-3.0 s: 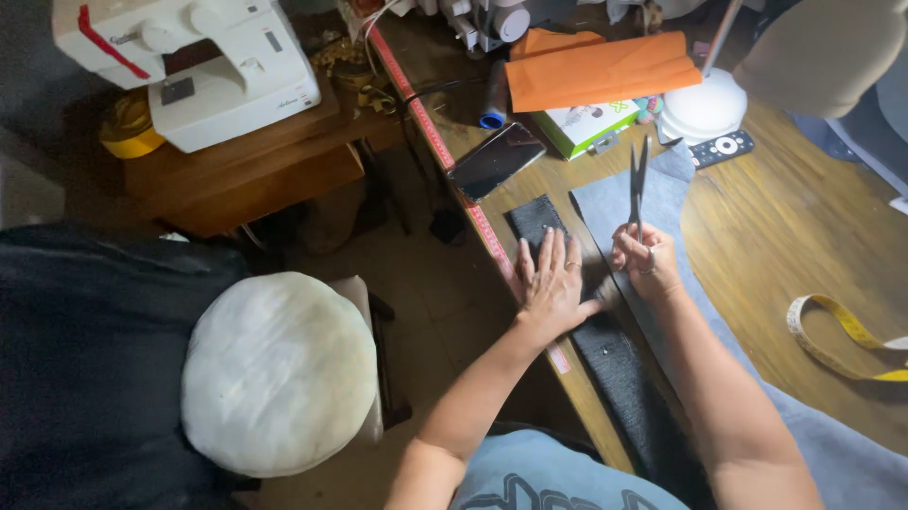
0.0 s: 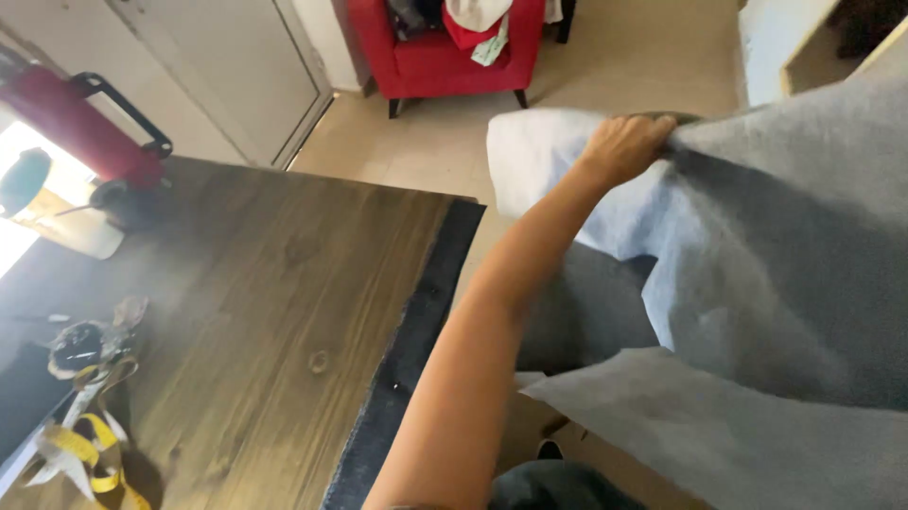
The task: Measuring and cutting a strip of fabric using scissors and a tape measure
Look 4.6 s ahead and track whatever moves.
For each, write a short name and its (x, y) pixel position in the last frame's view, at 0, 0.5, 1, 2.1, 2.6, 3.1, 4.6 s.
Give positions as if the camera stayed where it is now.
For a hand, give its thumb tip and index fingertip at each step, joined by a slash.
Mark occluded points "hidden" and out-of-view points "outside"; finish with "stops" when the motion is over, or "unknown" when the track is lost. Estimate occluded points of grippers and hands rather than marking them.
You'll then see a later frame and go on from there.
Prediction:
dark pinned fabric strip: (404, 361) (404, 361) (404, 361) (404, 361) (404, 361) (404, 361) outside
large grey and black fabric sheet: (724, 269) (766, 220) (748, 123) (635, 238) (600, 272) (588, 283) (588, 283)
left hand: (661, 147)/(665, 124) outside outside (585, 372)/(545, 363) (585, 353)/(561, 375) (557, 439)/(544, 442) outside

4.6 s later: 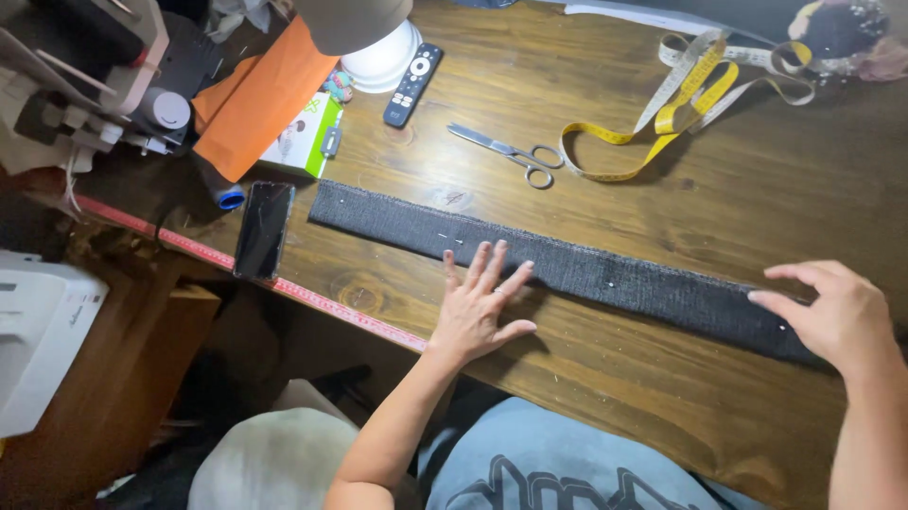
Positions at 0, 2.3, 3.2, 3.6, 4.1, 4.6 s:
metal scissors: (511, 152) hidden outside outside outside outside
dark pinned fabric strip: (582, 272) (513, 176) (516, 302) stops
left hand: (538, 330)/(532, 266) (486, 324)/(486, 298) (478, 417)/(488, 411) (488, 423)/(498, 419) (484, 427)/(481, 431) (487, 442)/(485, 440)
right hand: (753, 297)/(766, 277) (651, 12)/(649, 71) outside outside outside outside

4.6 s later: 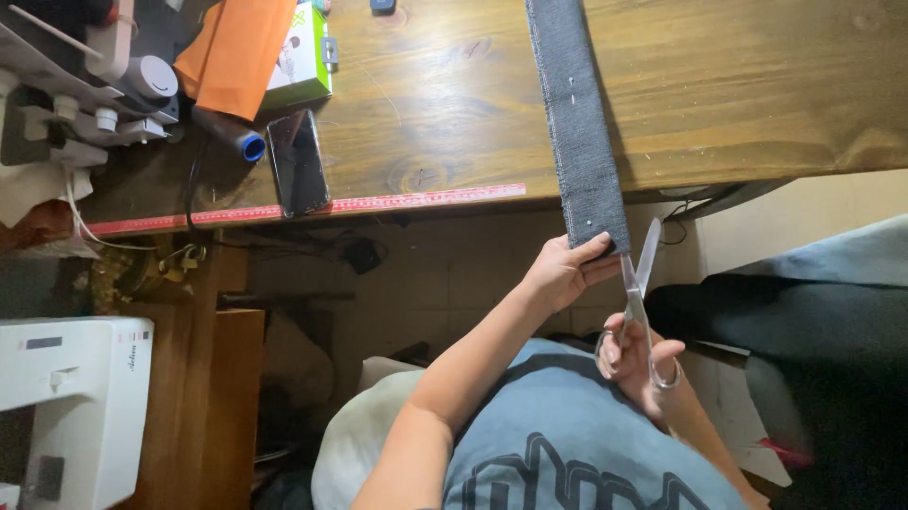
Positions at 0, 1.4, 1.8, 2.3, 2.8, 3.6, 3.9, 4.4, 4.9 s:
metal scissors: (636, 305) (626, 291) (638, 276) (622, 284) (636, 264) (617, 249) (608, 275) (614, 262) (614, 252)
dark pinned fabric strip: (576, 120) (581, 123) (581, 123) (574, 124) (574, 127) (567, 129) (561, 143) stops
left hand: (612, 234)/(608, 237) (618, 205)/(611, 224) (616, 224)/(611, 237) (611, 204)/(601, 225) (617, 215)/(607, 235) (611, 242)/(602, 261) (598, 203)/(590, 215) (608, 216)/(599, 230) (603, 241)/(594, 251)
right hand: (681, 347)/(606, 320) (664, 324)/(609, 319) (678, 298)/(613, 292) (647, 317)/(606, 314) (677, 286)/(606, 278) (649, 274)/(601, 275) (642, 306)/(599, 309) (651, 285)/(596, 285) (655, 271)/(593, 273)

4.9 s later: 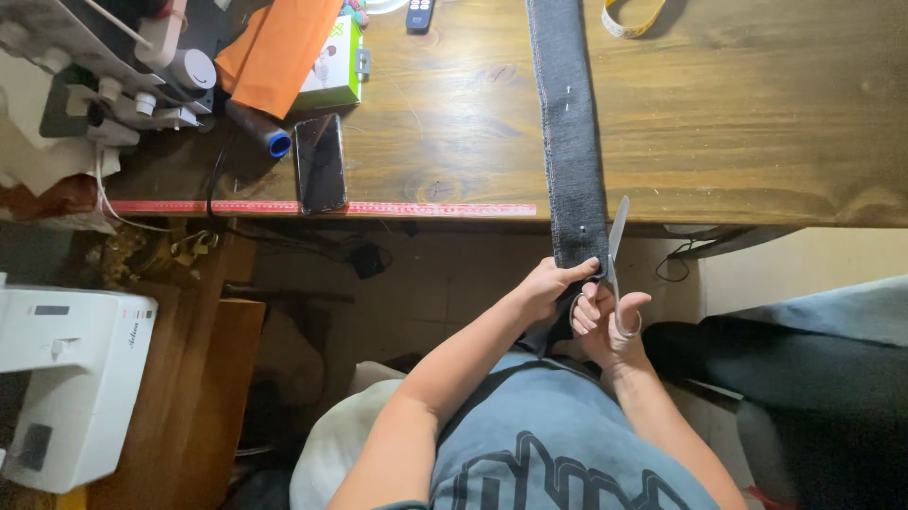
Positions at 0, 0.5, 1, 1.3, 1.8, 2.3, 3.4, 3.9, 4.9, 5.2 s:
metal scissors: (611, 273) (614, 272) (610, 261) (605, 265) (600, 247) (603, 259) (601, 248) (596, 240) (589, 235) (590, 261)
dark pinned fabric strip: (573, 163) (576, 161) (567, 137) (564, 136) (563, 131) (564, 113) (566, 121) (565, 120) (564, 107) (568, 115)
left hand: (602, 263)/(593, 271) (564, 221)/(546, 233) (592, 192)/(581, 155) (591, 197)/(579, 157) (592, 205)/(579, 164) (586, 169)/(576, 135) (587, 178)/(575, 142) (586, 183)/(575, 145) (577, 167)/(574, 131) (578, 184)/(573, 147)
right hand: (649, 296)/(589, 292) (654, 295)/(593, 290) (654, 283)/(586, 276) (635, 297)/(593, 297) (630, 273)/(584, 270) (648, 290)/(581, 280) (643, 273)/(577, 265) (632, 272)/(576, 265) (621, 261)/(568, 255) (614, 287)/(578, 289)

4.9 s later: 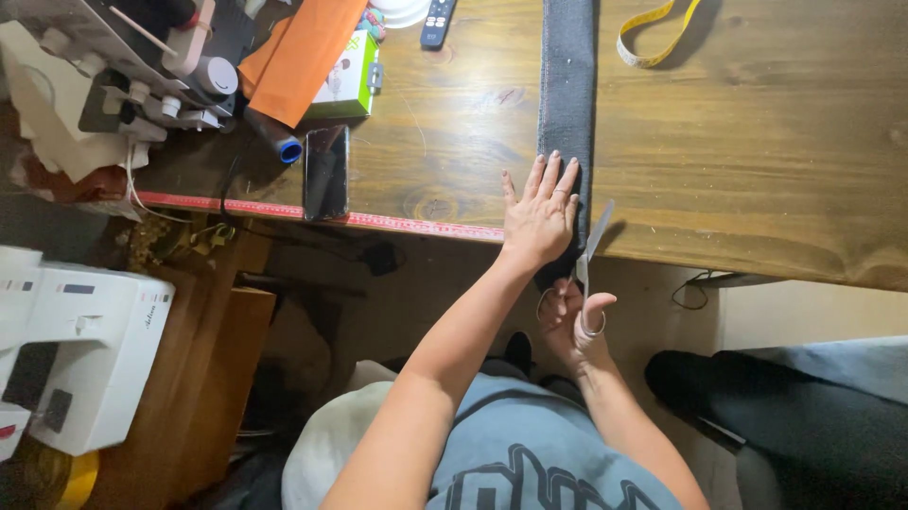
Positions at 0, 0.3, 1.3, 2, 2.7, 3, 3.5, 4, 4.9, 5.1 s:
metal scissors: (583, 269) (585, 294) (587, 269) (587, 259) (586, 259) (583, 270) (586, 263) (583, 275) (584, 261) (582, 280)
dark pinned fabric strip: (566, 139) (569, 148) (569, 137) (569, 141) (571, 133) (566, 141) (564, 148) (578, 141) (571, 154) (570, 167)
left hand: (576, 200)/(576, 163) (575, 218)/(574, 179) (573, 197)/(569, 160) (571, 222)/(566, 183) (572, 200)/(571, 163) (570, 210)/(568, 173) (569, 235)/(569, 196) (571, 197)/(574, 163) (567, 229)/(568, 190) (566, 224)/(565, 203)
right hand: (613, 300)/(561, 287) (606, 324)/(571, 321) (625, 309)/(563, 291) (619, 296)/(563, 279) (621, 296)/(561, 279) (601, 299)/(565, 293) (608, 291)/(568, 287) (609, 315)/(558, 298) (601, 288)/(566, 283) (593, 310)/(561, 304)

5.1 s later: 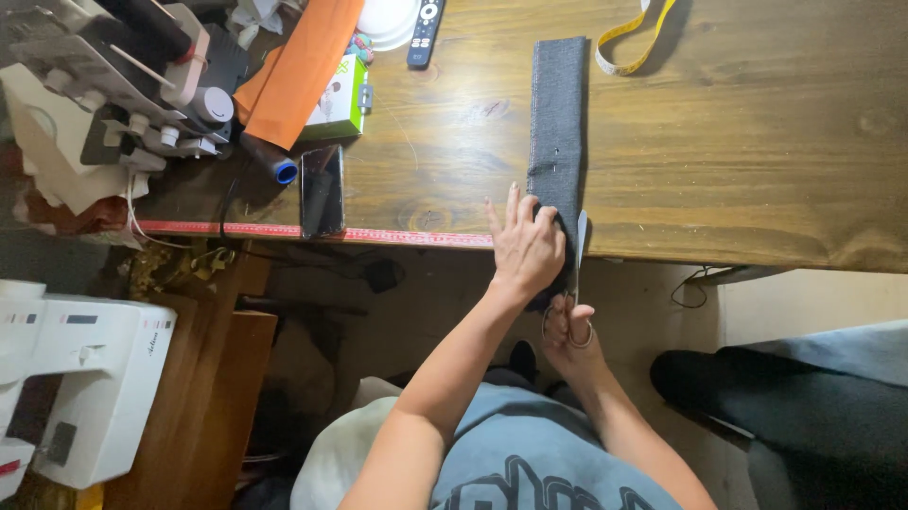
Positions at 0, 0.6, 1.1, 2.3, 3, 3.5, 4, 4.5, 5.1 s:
metal scissors: (576, 279) (574, 263) (581, 257) (584, 263) (582, 258) (585, 268) (586, 266) (592, 247) (586, 287)
dark pinned fabric strip: (556, 170) (563, 152) (563, 165) (566, 175) (565, 168) (567, 182) (572, 191) (571, 210) (583, 223)
left hand: (556, 225)/(554, 205) (558, 203)/(564, 170) (559, 225)/(565, 190) (562, 229)/(565, 194) (564, 210)/(566, 177) (564, 226)/(566, 191) (566, 241)/(573, 207) (574, 195)/(552, 145) (569, 238)/(585, 201)
right hand: (589, 307)/(557, 304) (593, 293)/(556, 284) (606, 289)/(561, 279) (603, 290)/(565, 286) (610, 295)/(559, 279) (612, 299)/(565, 286) (605, 293)/(569, 285) (613, 281)/(569, 274) (611, 325)/(563, 305)

